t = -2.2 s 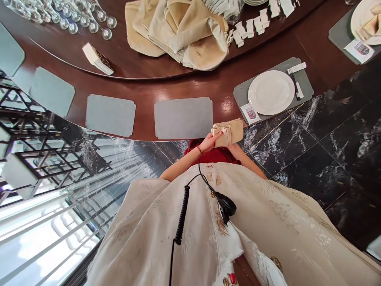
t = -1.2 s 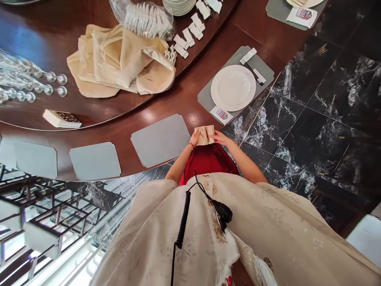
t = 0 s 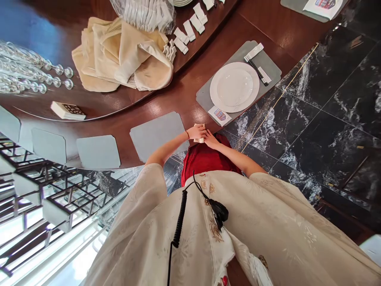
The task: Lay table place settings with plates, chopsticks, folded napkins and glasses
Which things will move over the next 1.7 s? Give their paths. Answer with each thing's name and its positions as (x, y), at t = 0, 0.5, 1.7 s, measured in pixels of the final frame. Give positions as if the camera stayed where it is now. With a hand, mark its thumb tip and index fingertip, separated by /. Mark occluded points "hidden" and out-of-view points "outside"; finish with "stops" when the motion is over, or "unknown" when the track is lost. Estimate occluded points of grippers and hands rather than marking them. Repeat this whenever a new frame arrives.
beige cloth napkin: (199, 133) (203, 136) (214, 118)
left hand: (203, 136)/(203, 140) (200, 127)/(203, 127) (216, 125)/(215, 118)
right hand: (203, 140)/(198, 138) (213, 144)/(207, 142) (218, 120)/(219, 119)

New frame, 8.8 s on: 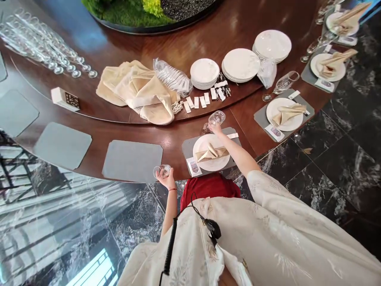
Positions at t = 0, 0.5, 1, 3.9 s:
tall clear wine glass: (162, 171) (174, 163) (230, 135) (209, 123)
large wooden turntable: (167, 52) (167, 52) (167, 52) (150, 51)
left hand: (171, 168)/(158, 170) (183, 160)/(166, 162) (228, 144)/(219, 131) (107, 118)/(101, 118)

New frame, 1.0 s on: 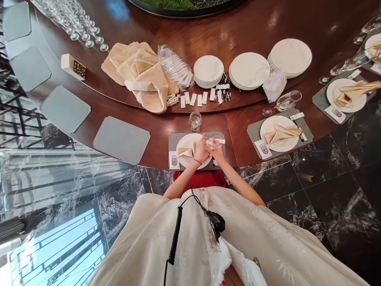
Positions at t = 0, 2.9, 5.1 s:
tall clear wine glass: (213, 141) (196, 124) (196, 124)
large wooden turntable: (190, 38) (165, 36) hidden
large white plate: (249, 69) (249, 69) (206, 89)
left hand: (212, 149)/(206, 134) (109, 94)/(104, 93) unknown
right hand: (204, 149)/(209, 140) (160, 119)/(164, 117) (202, 104)/(201, 106)

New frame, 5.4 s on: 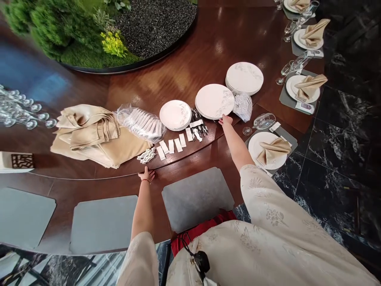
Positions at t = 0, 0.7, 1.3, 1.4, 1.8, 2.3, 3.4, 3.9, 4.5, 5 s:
large white plate: (215, 100) (205, 144) (196, 202) stops
small white plate: (176, 114) (176, 114) (176, 114) (176, 114) (176, 114) (176, 114) (176, 114) (156, 137) (191, 213) (197, 208)
right hand: (223, 114)/(224, 116) (210, 155)/(211, 147) (213, 193)/(213, 186) (214, 193)/(214, 187) (218, 190)/(216, 189) (220, 191)/(218, 192) (216, 193)/(219, 194) unknown

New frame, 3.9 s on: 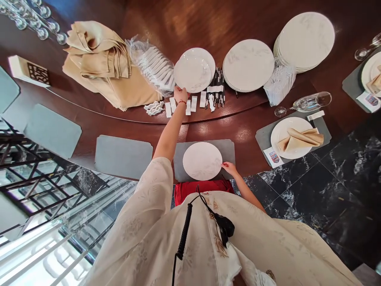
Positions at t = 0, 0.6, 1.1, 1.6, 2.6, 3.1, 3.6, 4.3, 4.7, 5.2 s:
small white plate: (193, 71) (198, 159) (203, 159) stops
printed white wet wipe packet: hidden hidden hidden hidden hidden (172, 90) (175, 112) (182, 171) (182, 170) (182, 167)
left hand: (181, 88)/(183, 88) (188, 159)/(186, 158) (190, 159)/(190, 157) (191, 160)/(186, 155) unknown

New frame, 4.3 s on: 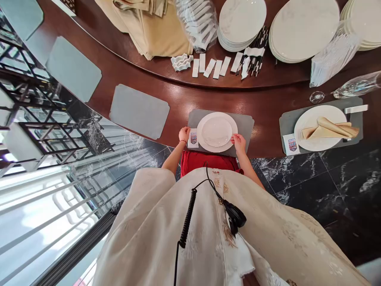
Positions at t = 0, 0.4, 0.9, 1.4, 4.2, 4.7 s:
left hand: (189, 129)/(190, 131) (190, 127)/(192, 127) (188, 126)/(191, 127) (188, 126)/(190, 126) (181, 123)/(184, 126) unknown
right hand: (233, 133)/(233, 135) (235, 137)/(237, 137) (234, 137)/(232, 136) (231, 135)/(231, 134) (244, 130)/(245, 125) (246, 132)/(246, 125)

